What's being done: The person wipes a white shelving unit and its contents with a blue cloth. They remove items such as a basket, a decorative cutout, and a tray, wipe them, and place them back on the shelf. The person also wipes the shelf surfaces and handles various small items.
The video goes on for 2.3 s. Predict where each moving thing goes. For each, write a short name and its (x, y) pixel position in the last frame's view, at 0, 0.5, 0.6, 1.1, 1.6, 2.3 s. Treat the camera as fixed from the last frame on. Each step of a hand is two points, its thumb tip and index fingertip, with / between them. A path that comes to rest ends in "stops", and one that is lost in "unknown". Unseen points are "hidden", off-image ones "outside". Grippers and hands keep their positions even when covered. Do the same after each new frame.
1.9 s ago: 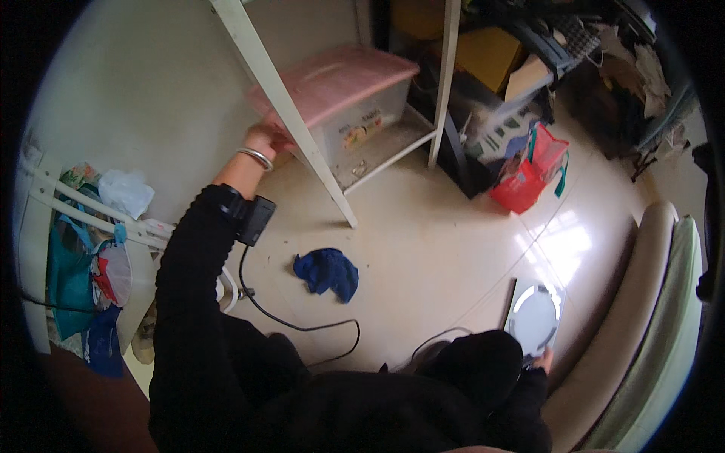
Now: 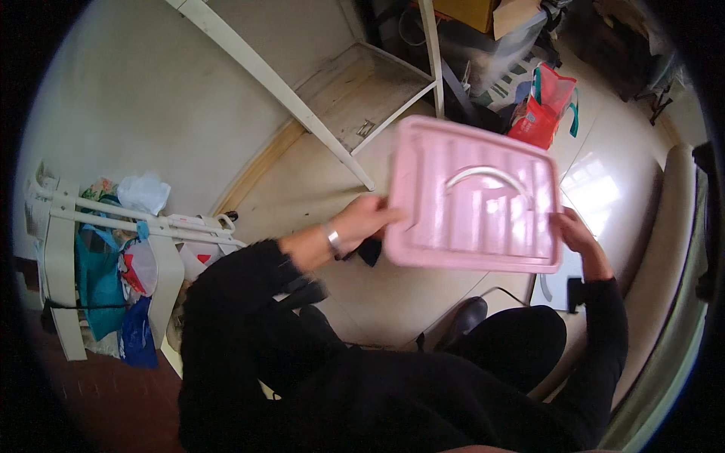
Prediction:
clear storage box with pink lid: (473, 195) (583, 232) (578, 230) (578, 198) (520, 151) (520, 151)
left hand: (404, 213)/(407, 209) (320, 196)/(314, 194) (298, 154)/(296, 153) (309, 79)/(314, 62) (339, 82)/(339, 73) (329, 63)/(328, 63)
right hand: (550, 212)/(543, 213) (604, 301)/(600, 300) (602, 305)/(596, 301) (600, 301)/(596, 301) (633, 320)/(624, 320) (513, 122)/(506, 125)

